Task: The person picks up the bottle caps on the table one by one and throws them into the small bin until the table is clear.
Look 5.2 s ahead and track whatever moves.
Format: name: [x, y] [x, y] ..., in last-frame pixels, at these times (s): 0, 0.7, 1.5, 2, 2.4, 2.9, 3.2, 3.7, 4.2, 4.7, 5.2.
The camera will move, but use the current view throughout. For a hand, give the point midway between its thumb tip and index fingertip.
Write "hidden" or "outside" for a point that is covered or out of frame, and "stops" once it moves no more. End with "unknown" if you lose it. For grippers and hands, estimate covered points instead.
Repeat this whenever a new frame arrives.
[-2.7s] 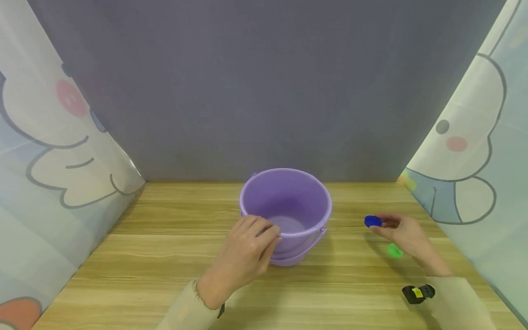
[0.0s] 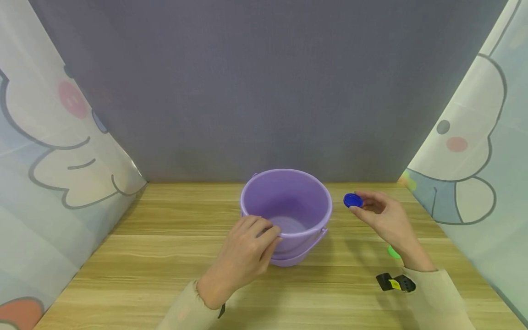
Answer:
blue bottle cap: [352, 200] [353, 196] [349, 193] [341, 192] [335, 190] [324, 190] [319, 190] [311, 189] [306, 189] [299, 201] hidden
right hand: [357, 204] [358, 200] [354, 197] [345, 196] [338, 194] [328, 194] [322, 195] [313, 193] [307, 192] stops

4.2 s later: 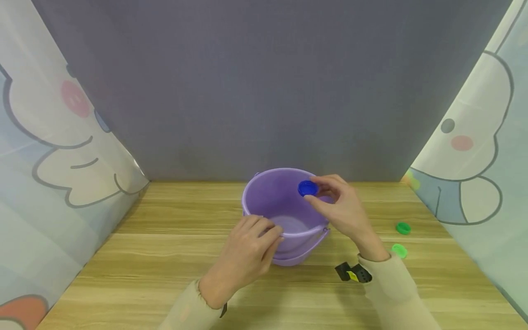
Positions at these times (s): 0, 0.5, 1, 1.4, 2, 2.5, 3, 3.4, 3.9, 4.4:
blue bottle cap: [308, 189] [301, 201] hidden hidden hidden hidden hidden hidden hidden hidden
right hand: [310, 191] [306, 190] [309, 192] [317, 193] [330, 194] [341, 198] [350, 204] [358, 211] [368, 221] [375, 230]

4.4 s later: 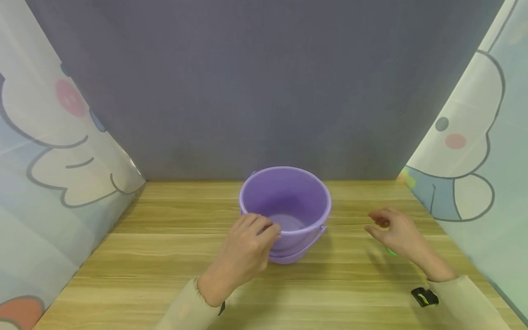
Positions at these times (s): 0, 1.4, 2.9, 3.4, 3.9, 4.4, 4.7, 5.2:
light green bottle cap: [392, 252] [395, 245] [383, 240] [376, 236] [368, 231] [361, 226] [356, 222] [351, 216]
right hand: [371, 227] [398, 250] [388, 245] [381, 240] [372, 236] [364, 231] [360, 227] [354, 221]

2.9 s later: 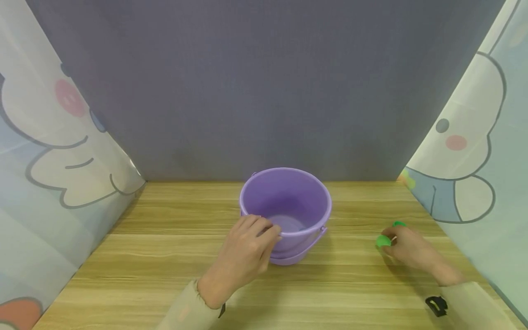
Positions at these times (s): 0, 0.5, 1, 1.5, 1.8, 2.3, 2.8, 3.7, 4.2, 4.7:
light green bottle cap: [384, 241] [377, 237] [369, 232] [361, 227] [357, 223] [351, 217] [349, 212] [344, 199] [340, 193] [335, 190]
right hand: [388, 246] [381, 241] [372, 238] [365, 232] [361, 228] [355, 222] [351, 216] [348, 204] [343, 197] [336, 194]

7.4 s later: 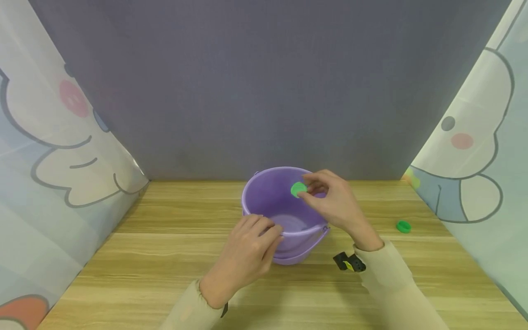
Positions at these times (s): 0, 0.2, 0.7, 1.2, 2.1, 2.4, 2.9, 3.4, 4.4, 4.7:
light green bottle cap: [299, 190] [292, 218] stops
right hand: [302, 190] [302, 190] [308, 190] [318, 192] [335, 193] [341, 195] [350, 198] [358, 200] [373, 203] [378, 204]

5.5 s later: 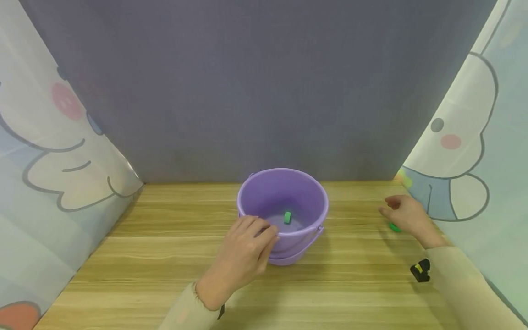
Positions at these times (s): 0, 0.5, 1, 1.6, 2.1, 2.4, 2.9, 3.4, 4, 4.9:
dark green bottle cap: [395, 227] [395, 227] [395, 227] [396, 223] [396, 224] [395, 223] [392, 221] [386, 216] [371, 213] [351, 206]
right hand: [388, 207] [397, 211] [404, 217] [404, 226] [405, 229] [404, 227] [398, 225] [392, 220] [373, 217] [353, 208]

